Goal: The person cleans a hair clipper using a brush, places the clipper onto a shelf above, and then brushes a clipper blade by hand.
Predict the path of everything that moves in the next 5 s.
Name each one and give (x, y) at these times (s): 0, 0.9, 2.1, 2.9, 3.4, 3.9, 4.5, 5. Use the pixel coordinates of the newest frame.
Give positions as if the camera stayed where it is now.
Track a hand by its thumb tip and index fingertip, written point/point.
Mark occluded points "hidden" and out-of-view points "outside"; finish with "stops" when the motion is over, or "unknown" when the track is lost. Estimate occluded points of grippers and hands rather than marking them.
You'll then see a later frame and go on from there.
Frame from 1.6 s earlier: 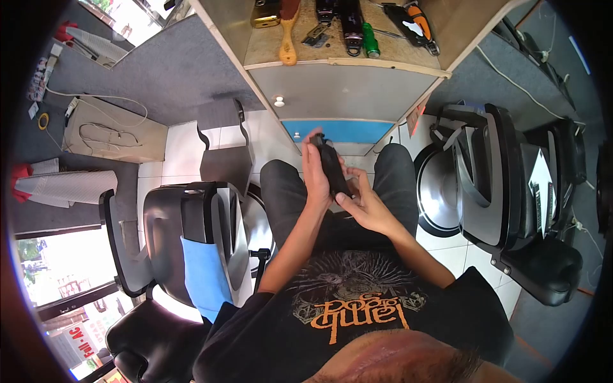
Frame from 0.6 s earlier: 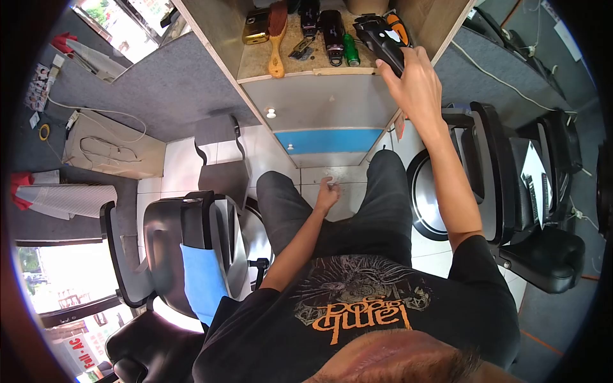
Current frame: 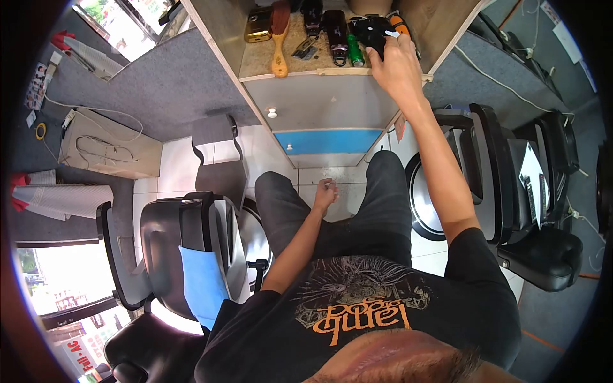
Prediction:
wooden brush: (280, 36) (278, 35) (350, 51) (316, 177) (313, 177) (369, 181) (390, 155) (392, 160)
small gold clipper blade: (306, 44) (306, 44) (306, 44) (306, 43) (305, 41) (337, 132) (342, 176) (340, 171)
left hand: (334, 181)/(331, 180) (332, 179)/(331, 181) (314, 154)/(312, 148) (304, 48)/(288, 47) (300, 46)/(292, 46) (328, 138)/(329, 134) (333, 180)/(335, 172) (344, 180)/(341, 179)
right hand: (371, 49)/(388, 46) (264, 71)/(277, 51) (382, 110)/(380, 82) (341, 198)/(342, 191) (341, 199)/(340, 191) (349, 188)/(349, 195) (350, 178)/(347, 179) (348, 177)/(346, 177)

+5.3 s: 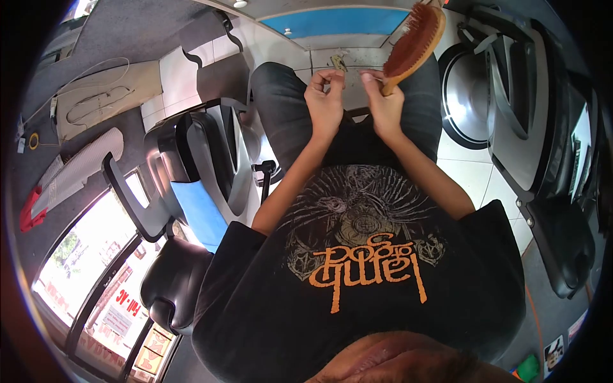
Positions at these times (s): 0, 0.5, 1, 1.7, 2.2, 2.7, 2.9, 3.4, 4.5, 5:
wooden brush: (410, 54) (369, 81) (375, 80) (381, 64) (365, 74) (373, 77) (382, 70) (374, 84) (379, 58) (407, 65)
small gold clipper blade: (338, 63) (336, 68) (334, 73) (338, 71) (337, 77) (332, 74) (333, 72) hidden (369, 95) (365, 69)
left hand: (341, 74)/(340, 74) (330, 75)/(333, 78) (332, 77)/(332, 82) (334, 76)/(334, 81) (336, 78)/(337, 83) (330, 77)/(330, 83) (329, 76)/(330, 82) (329, 79)/(330, 84) (360, 98)/(357, 99) (371, 81)/(374, 72)
right hand: (363, 77)/(362, 76) (387, 96)/(386, 79) (394, 93)/(393, 78) (394, 80)/(397, 64) (382, 87)/(382, 71) (391, 90)/(388, 75) (395, 85)/(394, 70) (394, 94)/(393, 78) (373, 88)/(375, 84) (377, 72)/(376, 76)

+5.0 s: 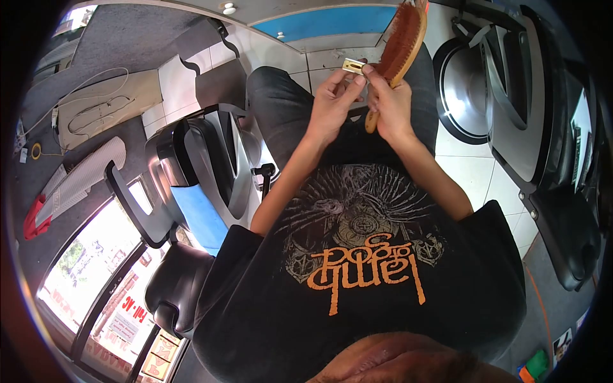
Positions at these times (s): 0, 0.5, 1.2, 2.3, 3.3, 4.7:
wooden brush: (397, 59) (359, 55) (346, 72) (347, 70) stops
small gold clipper blade: (353, 66) (327, 66) hidden (263, 54) hidden hidden
left hand: (361, 78)/(364, 69) (331, 71)/(340, 77) (321, 70)/(332, 78) (269, 54)/(286, 65) outside outside
right hand: (367, 69)/(366, 73) (369, 79)/(378, 63) (364, 85)/(364, 65) (365, 85)/(365, 70) (355, 57)/(353, 64) (356, 59)/(351, 64)

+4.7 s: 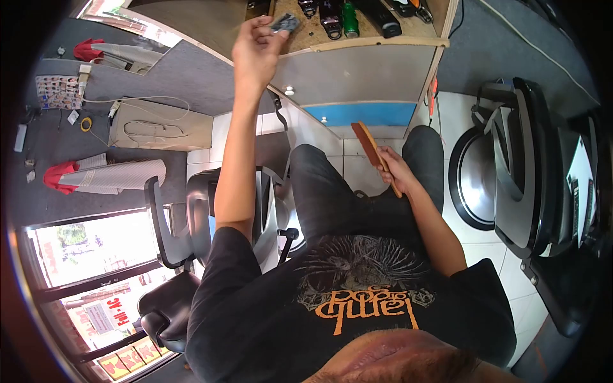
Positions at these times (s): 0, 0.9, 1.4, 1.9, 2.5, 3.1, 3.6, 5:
wooden brush: (374, 157) (381, 162) (370, 170) (373, 167) (367, 167) (372, 149) (354, 157) (392, 153)
steel clipper blade: (285, 24) (365, 158) hidden hidden hidden (351, 155) hidden (369, 158)
left hand: (286, 33)/(270, 24) (365, 163)/(365, 162) (356, 162)/(355, 164) (354, 165)/(354, 166) (351, 163)/(351, 165) (351, 160)/(352, 163) (352, 159)/(353, 163) (371, 166)/(374, 166)
right hand: (380, 149)/(376, 153) (389, 177)/(393, 166) (379, 180)/(381, 170) (382, 178)/(385, 168) (377, 177)/(378, 169) (378, 164)/(382, 152) (365, 169)/(367, 156) (374, 162)/(376, 168)

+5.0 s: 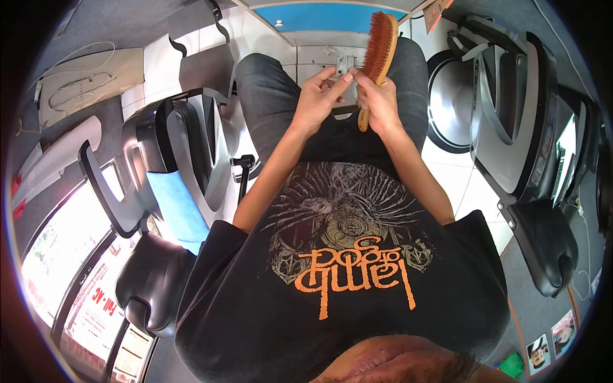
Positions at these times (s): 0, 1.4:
wooden brush: (377, 63) (352, 52)
steel clipper blade: (346, 66) (320, 62)
left hand: (350, 77)/(352, 77) (321, 67)/(323, 76)
right hand: (352, 72)/(355, 79) (362, 63)/(369, 63)

